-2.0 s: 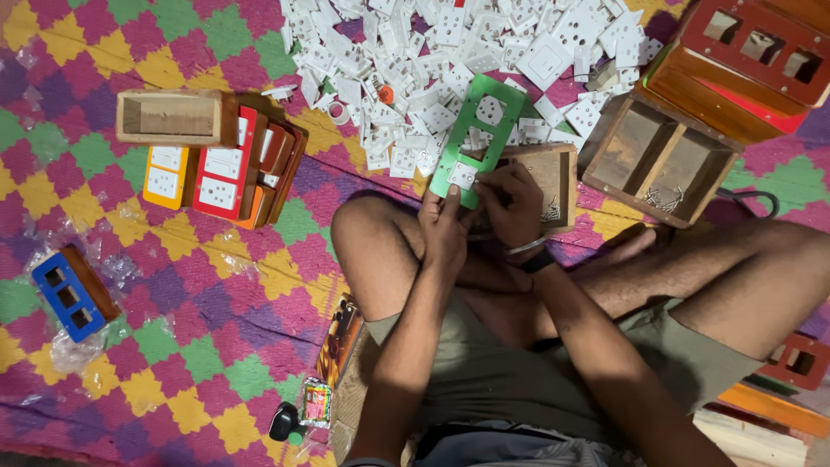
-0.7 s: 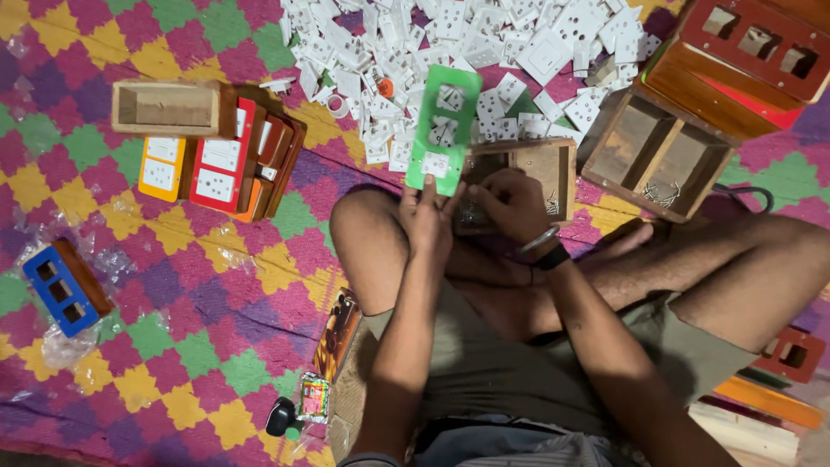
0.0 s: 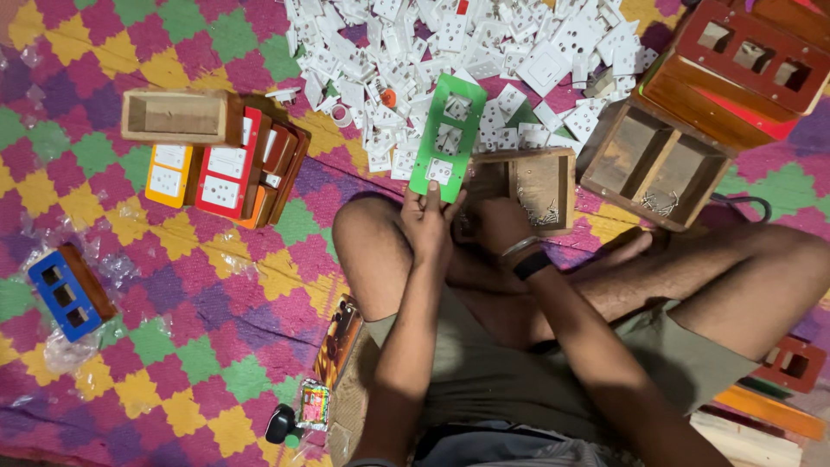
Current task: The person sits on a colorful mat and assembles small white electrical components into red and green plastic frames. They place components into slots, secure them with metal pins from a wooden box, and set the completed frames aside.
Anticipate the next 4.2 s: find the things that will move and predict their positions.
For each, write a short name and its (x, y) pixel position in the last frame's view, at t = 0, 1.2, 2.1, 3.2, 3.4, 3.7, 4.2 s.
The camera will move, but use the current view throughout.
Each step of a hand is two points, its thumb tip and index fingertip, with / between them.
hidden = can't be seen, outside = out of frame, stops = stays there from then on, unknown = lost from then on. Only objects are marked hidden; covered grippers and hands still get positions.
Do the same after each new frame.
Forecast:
green plastic switch plate: (449, 137) (525, 152) (514, 152) (522, 143) (478, 146) (367, 106) (435, 115)
left hand: (432, 179)/(431, 167) (487, 193)/(487, 169) (479, 193)/(481, 169) (465, 198)/(471, 161) (421, 171)/(449, 147) (331, 145)/(355, 115) (374, 124)/(406, 107)
right hand: (466, 220)/(468, 217) (507, 188)/(505, 177) (489, 185)/(500, 175) (538, 151)/(551, 169) (491, 162)/(498, 165) (478, 124)/(482, 134) (373, 12)/outside

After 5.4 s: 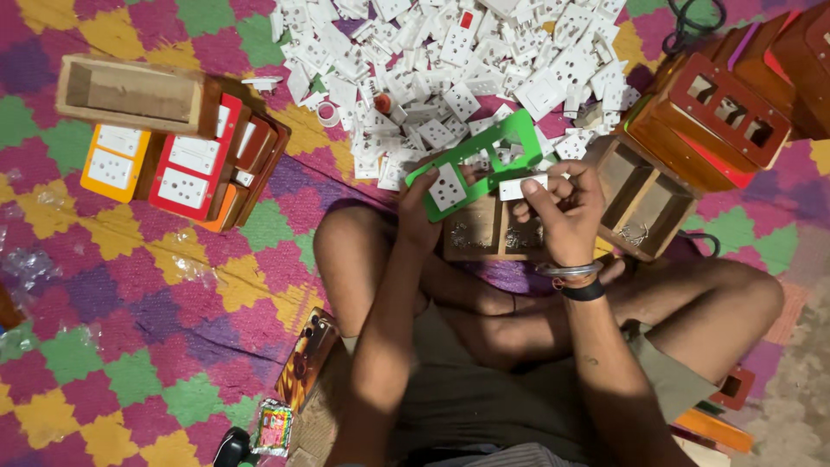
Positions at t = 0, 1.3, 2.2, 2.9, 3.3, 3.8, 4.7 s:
green plastic switch plate: (475, 166) (375, 96) (415, 111) (487, 175) (488, 181) (489, 182) (537, 228)
white switch module: (523, 188) (362, 118) (409, 126) (479, 182) (483, 185) (483, 187) (527, 239)
white module with red indicator: hidden hidden (494, 100) (495, 172) (497, 176) (497, 177) (541, 232)
left hand: (434, 167)/(454, 150) (320, 139)/(337, 105) (368, 140)/(374, 117) (441, 182)/(454, 160) (448, 185)/(461, 165) (446, 182)/(461, 163) (535, 285)/(514, 207)
right hand: (533, 184)/(548, 168) (382, 22)/(388, 20) (524, 103)/(506, 93) (508, 181)/(522, 171) (496, 188)/(514, 177) (503, 188)/(513, 178) (584, 217)/(572, 219)

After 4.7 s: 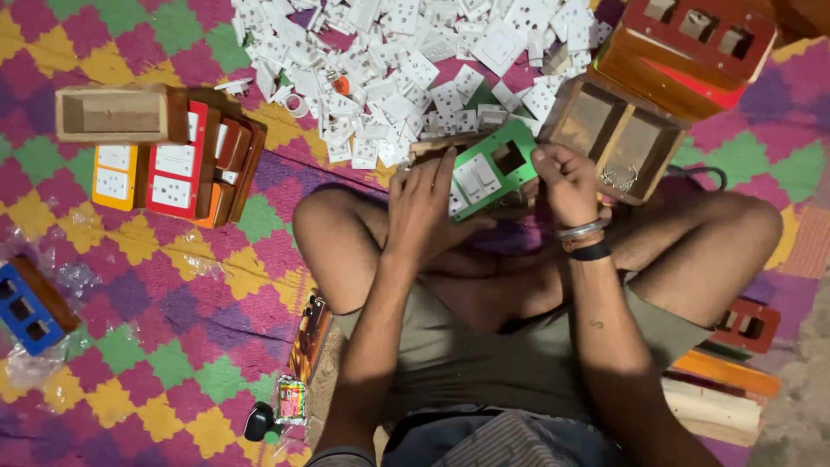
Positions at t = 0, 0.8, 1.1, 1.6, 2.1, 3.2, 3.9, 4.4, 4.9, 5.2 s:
green plastic switch plate: (486, 171) (454, 154) (453, 155) (452, 155) (451, 155) (467, 161) (471, 163) (471, 163) (432, 143) (431, 143)
white switch module: (469, 182) (442, 171) (439, 171) (437, 172) (437, 173) (452, 176) (457, 178) (456, 177) (423, 161) (422, 161)
white module with red indicator: (482, 173) (451, 161) (448, 161) (446, 162) (445, 162) (461, 165) (465, 167) (464, 166) (429, 149) (427, 149)
left hand: (488, 226)/(449, 151) (457, 192)/(421, 148) (457, 193)/(420, 148) (458, 195)/(418, 146) (457, 196)/(416, 146) (466, 192)/(431, 149) (466, 196)/(435, 150) (471, 201)/(436, 151) (444, 176)/(397, 138) (443, 175)/(397, 139)
right hand: (537, 153)/(528, 158) (492, 195)/(490, 187) (497, 184)/(493, 178) (498, 183)/(493, 175) (485, 194)/(479, 177) (488, 183)/(482, 176) (485, 184)/(486, 179) (480, 179)/(483, 187) (503, 164)/(500, 170) (493, 195)/(478, 179)

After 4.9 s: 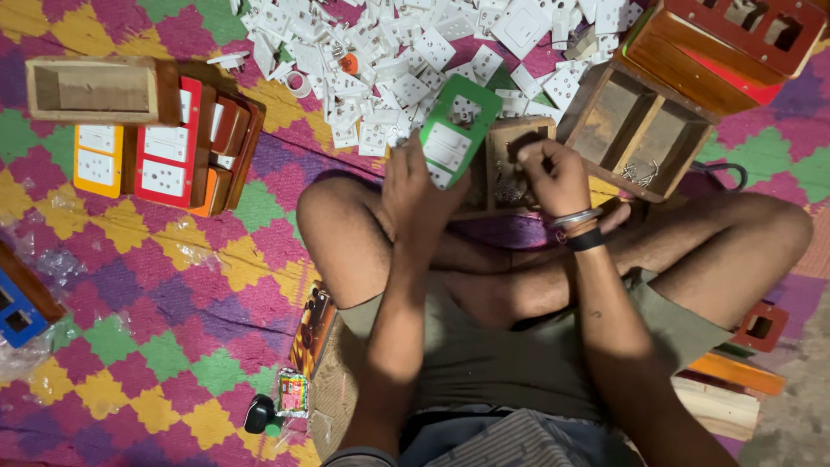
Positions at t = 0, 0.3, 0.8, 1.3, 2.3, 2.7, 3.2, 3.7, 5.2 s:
green plastic switch plate: (454, 132) (452, 132) (464, 137) (480, 144) (520, 183) (516, 183) (455, 138) (468, 140) (497, 158)
white switch module: (444, 152) (442, 152) (452, 155) (466, 161) (506, 193) (502, 194) (442, 155) (454, 157) (483, 171)
white module with red indicator: (450, 139) (449, 139) (459, 144) (475, 151) (517, 187) (512, 187) (451, 144) (463, 146) (493, 162)
left hand: (465, 167)/(416, 126) (463, 167)/(416, 127) (470, 174)/(426, 128) (483, 182)/(441, 131) (504, 219)/(500, 157) (502, 215)/(494, 158) (460, 179)/(422, 133) (470, 179)/(430, 130) (482, 200)/(464, 141)
right hand: (524, 155)/(520, 161) (512, 188)/(497, 170) (515, 183)/(513, 179) (531, 174)/(528, 157) (518, 175)/(520, 170) (519, 175)/(524, 175) (524, 170)/(521, 169) (514, 190)/(504, 179) (498, 191)/(494, 186)

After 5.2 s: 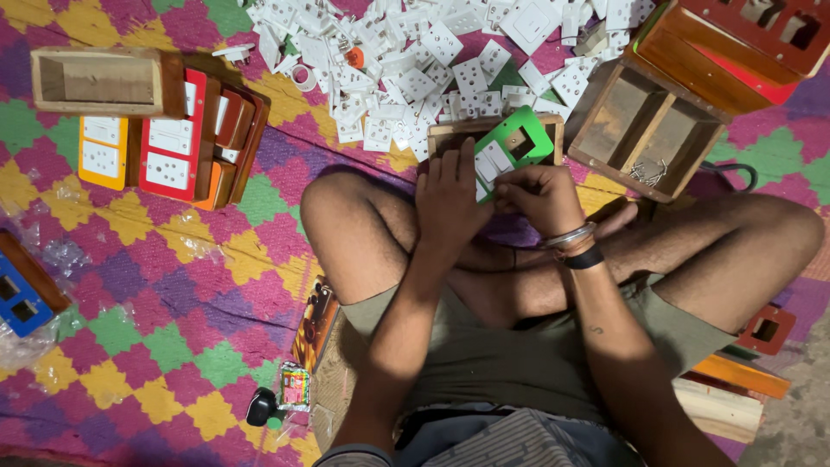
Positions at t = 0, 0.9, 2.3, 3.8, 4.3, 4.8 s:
green plastic switch plate: (502, 154) (497, 149) (495, 147) (526, 163) (395, 128) (415, 130)
white switch module: (488, 167) (481, 163) (479, 162) (511, 176) (395, 142) (414, 142)
white module with red indicator: (498, 158) (491, 153) (491, 153) (522, 164) (396, 125) (417, 125)
left hand: (486, 197)/(470, 137) (495, 184)/(460, 139) (492, 184)/(458, 127) (523, 220)/(537, 172) (370, 166)/(388, 143) (387, 158)/(413, 137)
right hand: (503, 188)/(498, 183) (493, 180)/(504, 190) (526, 183)/(526, 179) (566, 127)/(557, 126) (462, 210)/(448, 197) (449, 206)/(450, 193)

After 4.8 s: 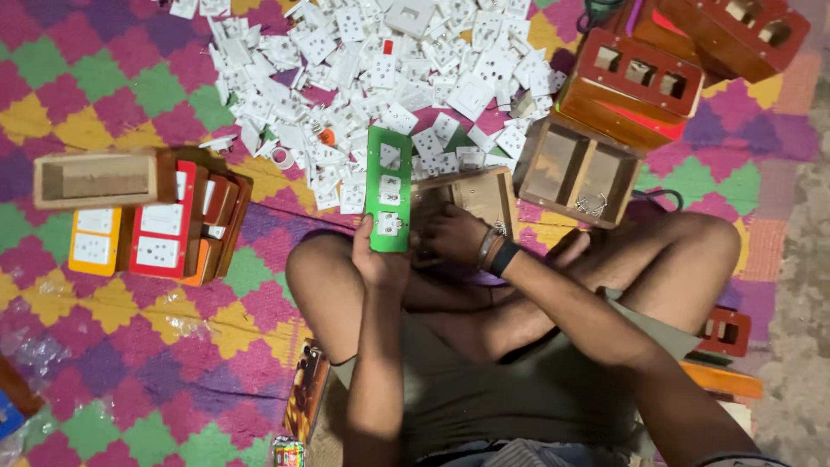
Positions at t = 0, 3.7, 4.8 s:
green plastic switch plate: (388, 189) hidden (437, 180)
white switch module: (388, 200) hidden (434, 192)
white module with red indicator: (389, 185) hidden (438, 178)
left hand: (365, 216)/(386, 195) (497, 154)/(515, 153) (406, 203)/(428, 183)
right hand: (427, 254)/(426, 242) (509, 173)/(502, 171) (458, 175)/(452, 176)

